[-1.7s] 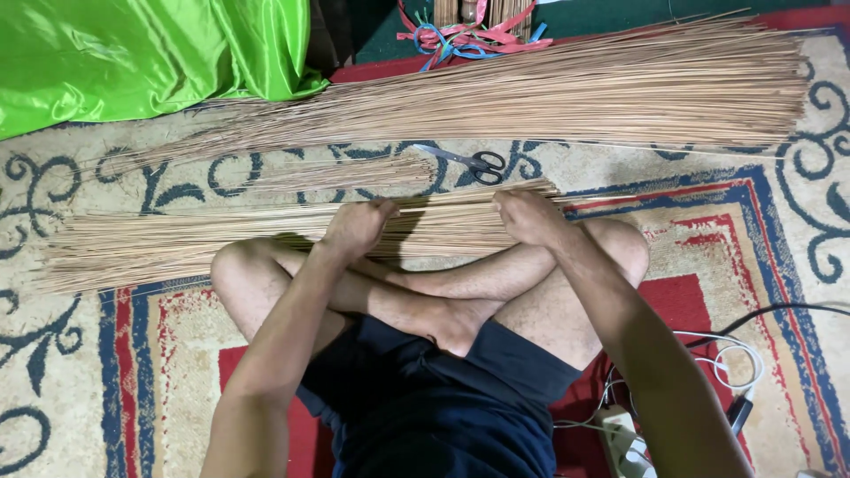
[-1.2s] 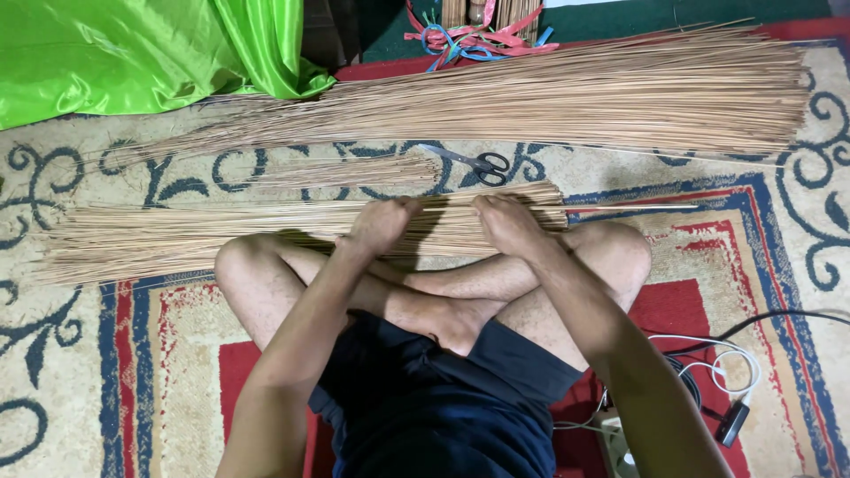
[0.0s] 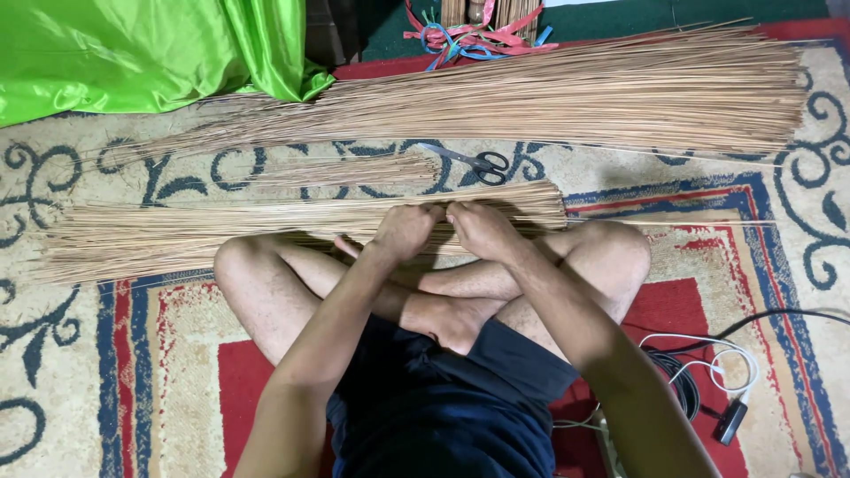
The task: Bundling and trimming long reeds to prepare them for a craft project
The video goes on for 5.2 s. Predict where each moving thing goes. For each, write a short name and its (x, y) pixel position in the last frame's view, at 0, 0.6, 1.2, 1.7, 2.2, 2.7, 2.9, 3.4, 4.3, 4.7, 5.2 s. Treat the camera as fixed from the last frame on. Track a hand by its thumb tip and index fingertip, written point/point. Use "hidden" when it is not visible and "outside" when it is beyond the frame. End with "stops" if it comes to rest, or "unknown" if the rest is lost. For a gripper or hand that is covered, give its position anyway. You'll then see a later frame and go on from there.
black-handled scissors: (473, 162) (473, 162) (473, 162) (473, 162) (466, 156) (471, 158) (480, 150) (429, 154) (418, 158) (426, 167) (428, 179)
first pair of thin reeds: (458, 210) (502, 219) (519, 212) (515, 204) (509, 209) (500, 207) (501, 208) (498, 208) (493, 207) (496, 211) (497, 215)
left hand: (423, 233)/(432, 223) (412, 228)/(414, 229) (369, 197)/(376, 194) (427, 192)/(429, 175) (413, 192)/(416, 179) (418, 192)/(418, 178) (420, 189)/(419, 175) (421, 188)/(421, 176) (420, 189)/(421, 176) (420, 194)/(421, 181) (420, 195)/(421, 186)
right hand: (454, 224)/(447, 219) (487, 228)/(481, 231) (459, 213)/(451, 219) (446, 204)/(439, 213) (476, 176)/(476, 177) (495, 181)/(502, 169) (501, 173)/(507, 157) (445, 160)/(454, 154) (437, 158)/(444, 154) (442, 163)/(447, 153) (445, 177)/(446, 166)

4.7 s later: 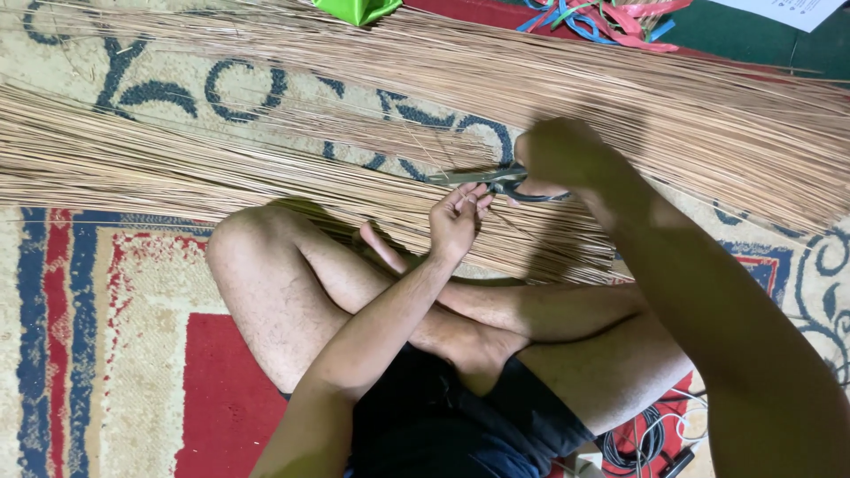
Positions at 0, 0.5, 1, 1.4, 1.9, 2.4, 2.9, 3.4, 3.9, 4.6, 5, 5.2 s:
black-handled scissors: (497, 177) (482, 179) (527, 151) stops
first pair of thin reeds: (555, 248) (551, 249) (553, 250) (554, 246) (547, 245) (548, 245) (536, 225) (504, 229) (487, 220) (423, 211) hidden hidden
left hand: (472, 198)/(475, 181) (470, 198)/(471, 184) (465, 196)/(467, 182) (457, 200)/(459, 186) (442, 202)/(444, 188) (441, 199)/(444, 185) (400, 167)/(404, 157) (467, 231)/(477, 228) (475, 239)/(480, 225) (449, 240)/(455, 228) (421, 228)/(429, 216) (420, 228)/(425, 218)
right hand: (527, 189)/(533, 174) (511, 191)/(513, 176) (551, 176)/(554, 161) (530, 178)/(534, 173) (493, 196)/(479, 183) (505, 207)/(499, 209) (528, 224)/(522, 227) (515, 244)/(507, 242) (526, 243)/(517, 239) (522, 239)/(518, 234) (532, 243)/(527, 233) (530, 237)/(527, 231)

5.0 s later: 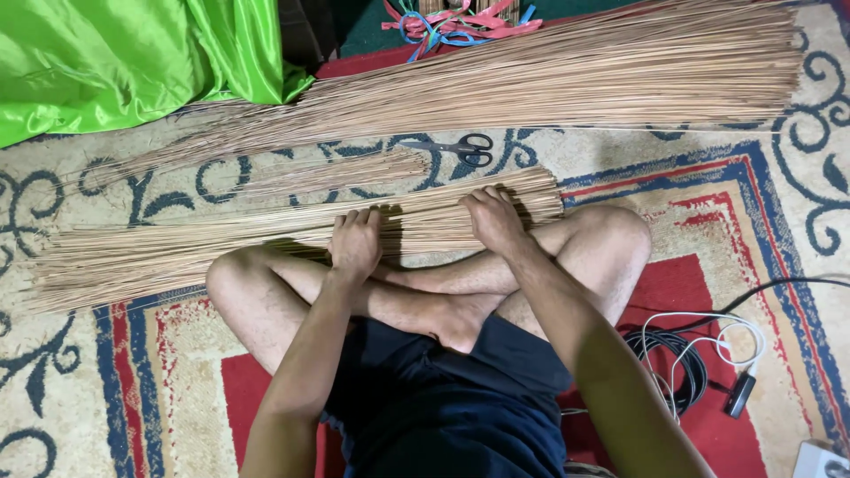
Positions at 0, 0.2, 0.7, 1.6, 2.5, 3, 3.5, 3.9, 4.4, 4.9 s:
second pair of thin reeds: hidden hidden hidden hidden hidden hidden hidden (407, 128) (415, 174) (423, 184)
left hand: (372, 231)/(376, 220) (374, 233)/(376, 223) (371, 229)/(370, 222) (375, 225)/(373, 218) (379, 224)/(378, 220) (376, 174)/(373, 170) (367, 138)/(369, 134) (367, 135)/(370, 128) (352, 186)/(350, 186) (406, 192)/(414, 190)
right hand: (470, 212)/(463, 206) (470, 209)/(466, 205) (465, 209)/(461, 207) (465, 210)/(464, 206) (466, 207)/(465, 202) (437, 157)/(439, 153) (427, 152)/(427, 146) (426, 144)/(429, 129) (463, 169)/(466, 167) (439, 185)/(440, 182)

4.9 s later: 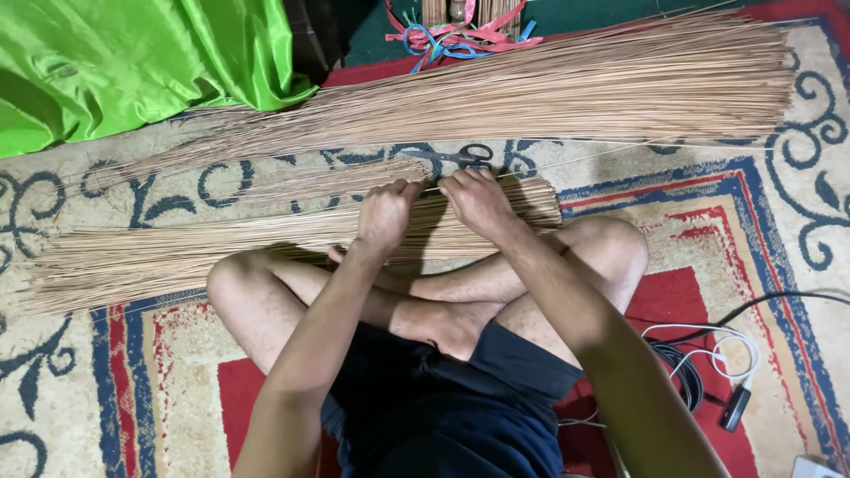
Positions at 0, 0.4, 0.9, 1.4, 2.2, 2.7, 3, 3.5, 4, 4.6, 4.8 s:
second pair of thin reeds: (428, 190) (408, 192) (391, 201) (368, 210) (378, 213) (376, 211) (380, 199) (377, 199) (378, 198) (374, 197) (370, 200)
left hand: (411, 197)/(419, 196) (366, 201)/(366, 201) (377, 206)/(382, 206) (420, 208)/(423, 208) (422, 211)/(429, 209) (419, 213)/(425, 210) (418, 198)/(423, 197) (405, 194)/(408, 190) (407, 193)/(410, 196) (406, 191)/(408, 199) (401, 194)/(404, 202)
right hand: (443, 192)/(445, 188) (486, 188)/(489, 181) (481, 196)/(483, 191) (483, 198)/(480, 192) (550, 199)/(546, 192) (553, 198)/(549, 190) (566, 177)/(561, 168) (556, 153)/(574, 143) (568, 156)/(576, 149) stops

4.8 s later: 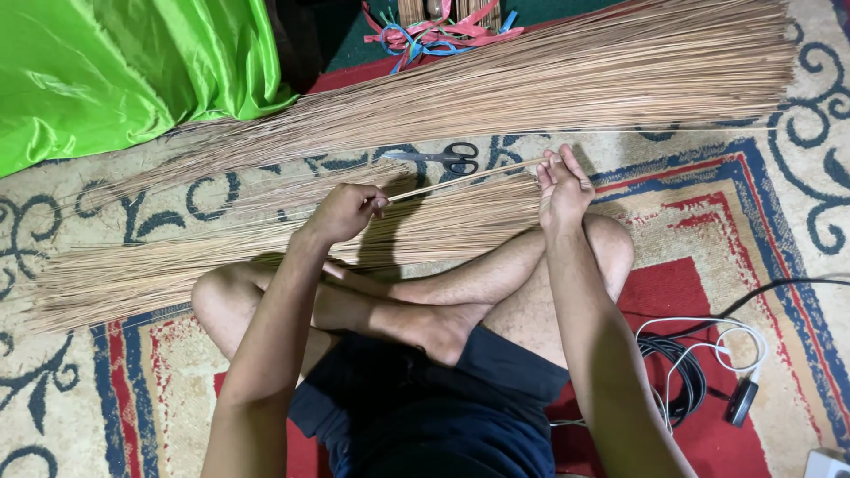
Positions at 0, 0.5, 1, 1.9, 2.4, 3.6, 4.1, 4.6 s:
second pair of thin reeds: (353, 208) (362, 217) (383, 219) (419, 207) (451, 201) (499, 221) (499, 197) (487, 202)
left hand: (382, 202)/(386, 209) (397, 214)/(401, 214) (386, 230)/(388, 226) (379, 223)/(383, 218) (386, 225)/(391, 221) (394, 234)/(401, 237) (352, 210)/(344, 205) (376, 204)/(375, 191)
right hand: (552, 156)/(562, 147) (518, 160)/(527, 138) (463, 217)/(454, 214) (486, 201)/(490, 200) (478, 207)/(474, 207) (418, 230)/(419, 237) (415, 204)/(414, 210) (382, 204)/(384, 215)

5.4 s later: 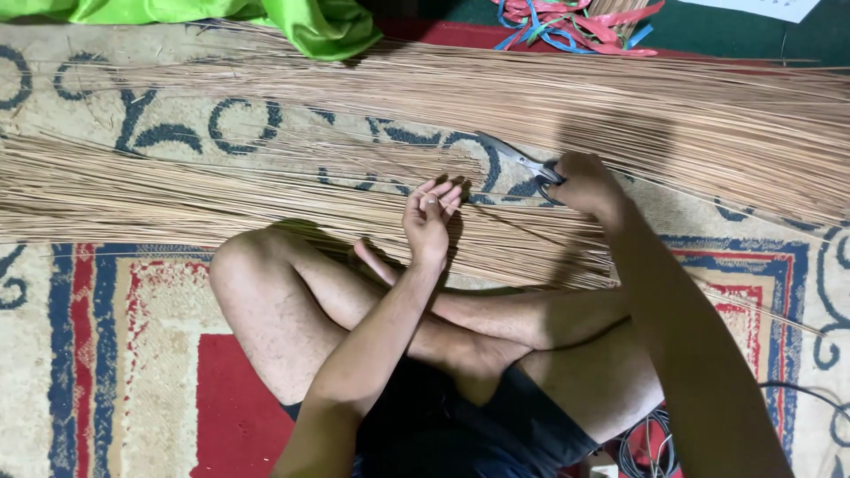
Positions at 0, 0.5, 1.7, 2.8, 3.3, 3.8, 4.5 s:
black-handled scissors: (529, 165) (490, 176) (464, 178) (457, 181) (501, 141) (521, 169) (535, 187)
second pair of thin reeds: (545, 239) (543, 245) (541, 243) (543, 248) (542, 244) (546, 245) (520, 225)
left hand: (430, 197)/(431, 181) (439, 193)/(441, 180) (441, 194)/(446, 189) (444, 197)/(449, 192) (436, 198)/(440, 188) (428, 201)/(431, 193) (365, 192)/(387, 199)
right hand: (550, 200)/(557, 186) (509, 202)/(519, 186) (490, 188)/(498, 171) (477, 193)/(487, 177) (523, 169)/(531, 158) (539, 186)/(545, 172) (517, 234)/(511, 232)

